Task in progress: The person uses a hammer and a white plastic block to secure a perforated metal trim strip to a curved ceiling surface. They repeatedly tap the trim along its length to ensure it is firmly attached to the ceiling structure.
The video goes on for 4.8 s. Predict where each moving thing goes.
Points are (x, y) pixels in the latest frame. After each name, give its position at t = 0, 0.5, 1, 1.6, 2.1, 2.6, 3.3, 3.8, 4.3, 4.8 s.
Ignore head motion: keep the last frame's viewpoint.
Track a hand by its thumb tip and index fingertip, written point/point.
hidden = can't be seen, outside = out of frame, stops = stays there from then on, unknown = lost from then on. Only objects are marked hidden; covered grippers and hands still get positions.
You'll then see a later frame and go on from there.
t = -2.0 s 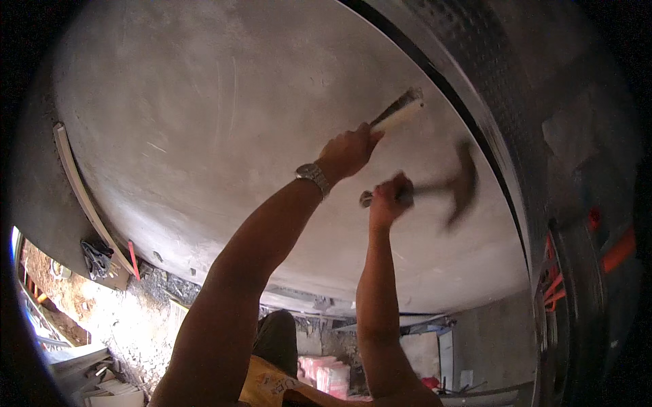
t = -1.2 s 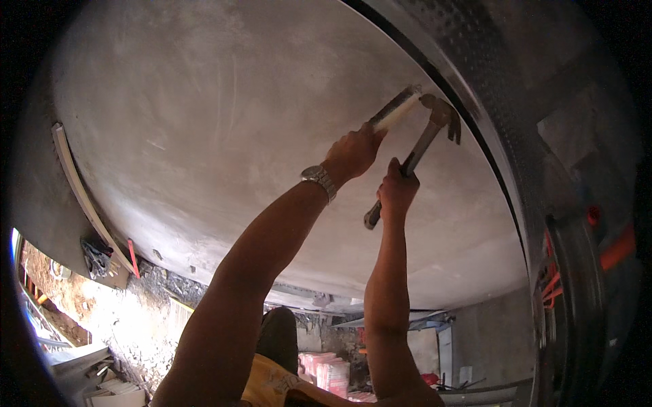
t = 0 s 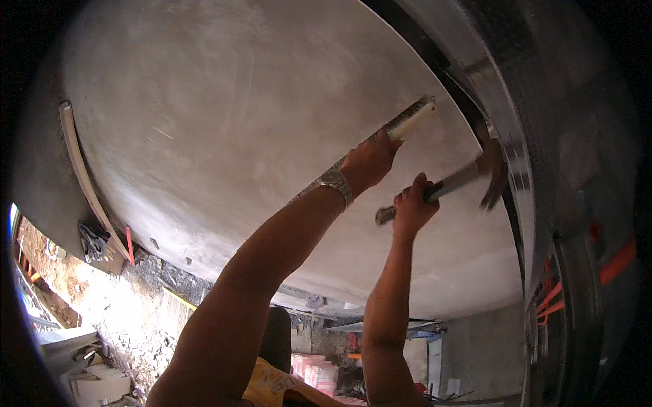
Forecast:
claw hammer: (446, 185) (422, 166) (431, 178) (433, 178) (343, 276) (303, 319) (269, 319) (260, 332) (258, 334) (345, 260)
short white plastic pipe with a nail through its tip: (403, 127) (396, 125) (407, 131) (408, 131) (436, 135) (319, 230) (348, 159) (367, 139) (379, 123) (374, 122)
left hand: (394, 141)/(385, 131) (391, 145)/(384, 133) (399, 147)/(388, 141) (398, 147)/(390, 139) (430, 175)/(427, 163) (312, 241)/(306, 236) (329, 175)/(325, 168) (349, 152)/(344, 144) (362, 137)/(355, 127) (359, 135)/(349, 126)
right hand: (424, 173)/(418, 184) (402, 172)/(397, 179) (414, 178)/(409, 188) (413, 174)/(410, 189) (332, 274)/(332, 287) (290, 333)/(293, 338) (259, 336)/(261, 344) (249, 348)/(251, 351) (249, 345)/(250, 349) (327, 269)/(323, 269)

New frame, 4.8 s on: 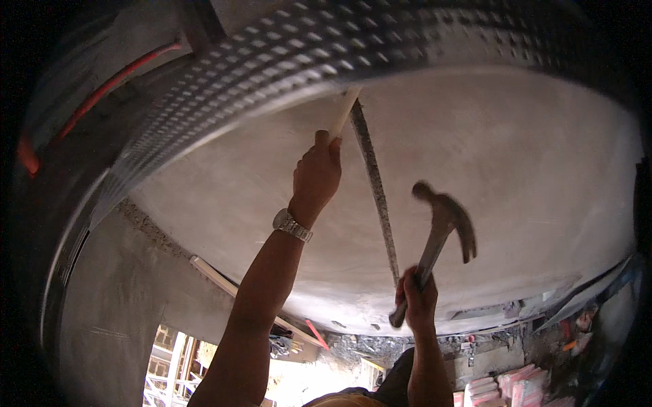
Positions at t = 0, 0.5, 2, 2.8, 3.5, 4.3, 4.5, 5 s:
claw hammer: (429, 257) (434, 183) (421, 178) (414, 170) (392, 159) (366, 159) (396, 158) (376, 128)
short white plastic pipe with a nail through its tip: (340, 120) hidden (312, 126) hidden hidden hidden hidden (322, 112)
left hand: (337, 143)/(327, 143) (341, 150)/(332, 142) (317, 132)/(310, 136) (332, 146)/(323, 123) (308, 125)/(306, 148) (325, 141)/(315, 141) (327, 138)/(320, 139) (316, 119)/(320, 145)
right hand: (407, 277)/(407, 278) (388, 176)/(382, 186) (422, 189)/(398, 208) (389, 164)/(366, 176) (386, 161)/(371, 185) (361, 145)/(359, 162) (373, 150)/(362, 162) (375, 139)/(368, 170)

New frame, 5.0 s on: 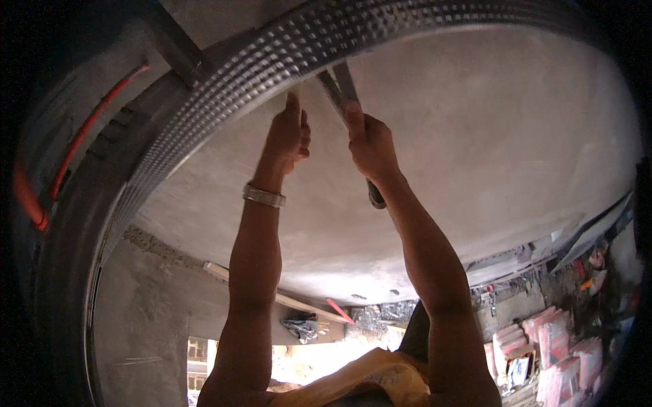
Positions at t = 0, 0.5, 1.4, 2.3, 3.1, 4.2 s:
claw hammer: (348, 97) (389, 130) (360, 105) (401, 167) (380, 140) (405, 216)
short white plastic pipe with a nail through its tip: (294, 94) (295, 105) hidden hidden hidden (292, 124)
left hand: (290, 101)/(299, 124) (298, 112)/(297, 121) (307, 106)/(309, 116) (311, 118)/(304, 125) (305, 121)/(297, 113) (283, 116)/(298, 139)
right hand: (349, 107)/(350, 137) (383, 146)/(366, 167) (346, 105)/(348, 128) (387, 181)/(390, 199) (353, 126)/(354, 129) (396, 225)/(398, 237)

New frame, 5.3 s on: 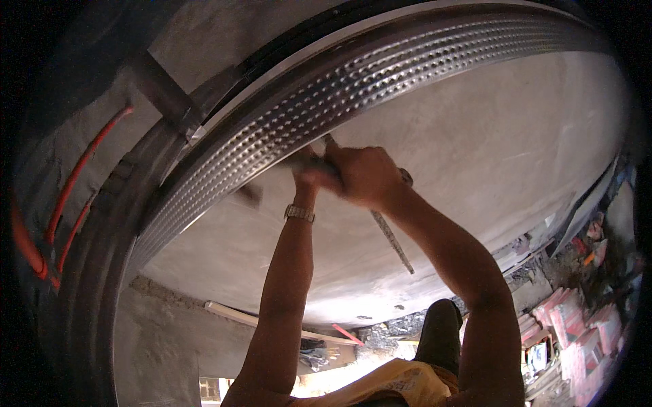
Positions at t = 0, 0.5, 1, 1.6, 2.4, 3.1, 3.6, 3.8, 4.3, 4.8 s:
claw hammer: (314, 165) (289, 194) (318, 122) (325, 129) (338, 194) (312, 204) (293, 180) (341, 122) (312, 143) (292, 181)
short white plastic pipe with a nail through its tip: hidden (301, 134) (296, 126) (298, 125) (284, 136) (310, 153) (317, 149) (314, 142) (303, 127) (301, 130)
left hand: (301, 139)/(311, 147) (299, 136)/(313, 144) (299, 132)/(312, 142) (300, 130)/(311, 144) (279, 149)/(294, 151) (293, 137)/(309, 157) (294, 141)/(314, 145) (301, 135)/(319, 150) (306, 138)/(322, 144) (297, 138)/(319, 142)
right hand: (317, 176)/(340, 160) (310, 185)/(327, 155) (315, 148)/(347, 138) (324, 155)/(345, 142) (346, 209)/(371, 214) (327, 219)/(352, 206) (307, 184)/(334, 167) (332, 145)/(358, 136) (307, 165)/(338, 146) (307, 182)/(331, 159)

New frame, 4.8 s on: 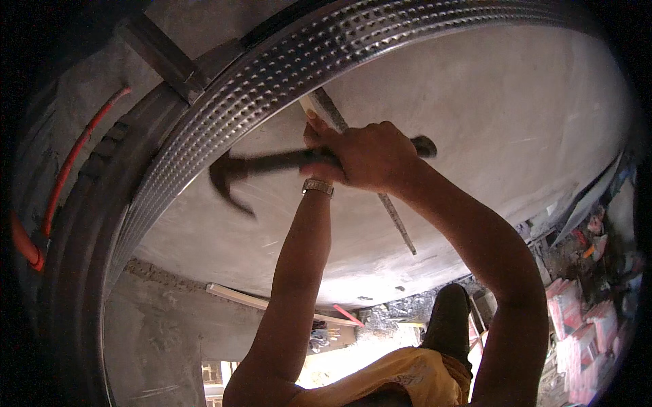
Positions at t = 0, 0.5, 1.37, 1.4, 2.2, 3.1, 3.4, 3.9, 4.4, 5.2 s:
claw hammer: (301, 159) (326, 120) (325, 128) (330, 147) (299, 199) (304, 95) (304, 93) (399, 198) (423, 217) (373, 152)
short white plastic pipe with a nail through its tip: (309, 108) (309, 94) (299, 95) (295, 95) (300, 92) (291, 82) (292, 79) (283, 108) (291, 108) hidden
left hand: (304, 116)/(327, 121) (313, 109)/(331, 118) (309, 114)/(322, 123) (304, 117)/(317, 126) (306, 106)/(320, 117) (308, 107)/(319, 115) (306, 104)/(318, 115) (285, 124)/(289, 143) (292, 117)/(287, 121) (291, 118)/(285, 110)
right hand: (317, 159)/(342, 136) (336, 129)/(359, 121) (338, 146)/(363, 150) (342, 163)/(367, 166) (337, 202)/(362, 179) (317, 113)/(347, 117) (311, 117)/(335, 118) (390, 209)/(404, 210) (412, 241)/(411, 233) (347, 141)/(351, 152)

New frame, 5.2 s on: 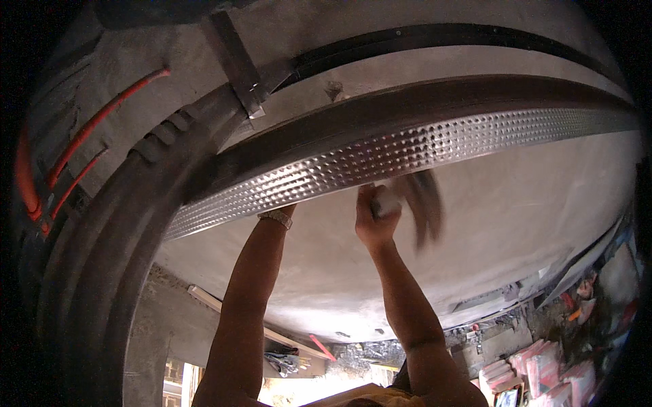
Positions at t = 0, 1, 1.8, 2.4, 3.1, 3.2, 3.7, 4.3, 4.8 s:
claw hammer: (389, 199) (372, 173) (438, 254) (372, 193) (380, 167) (403, 196) (428, 333) (429, 364) (426, 363)
short white plastic pipe with a nail through its tip: hidden hidden hidden hidden hidden (333, 155) (358, 339) (336, 354) (343, 372)
left hand: (318, 148)/(314, 139) (322, 146)/(319, 156) (325, 156)/(315, 143) (310, 163)/(310, 151) (329, 142)/(332, 161) (334, 149)/(341, 176) (356, 352)/(358, 348) (333, 363)/(328, 373) (342, 378)/(335, 382)
right hand: (367, 184)/(368, 195) (369, 183)/(373, 197) (414, 267)/(418, 274) (359, 179)/(360, 180) (371, 174)/(377, 191) (385, 208)/(392, 227) (431, 357)/(439, 353) (429, 379)/(448, 370) (432, 380)/(449, 373)

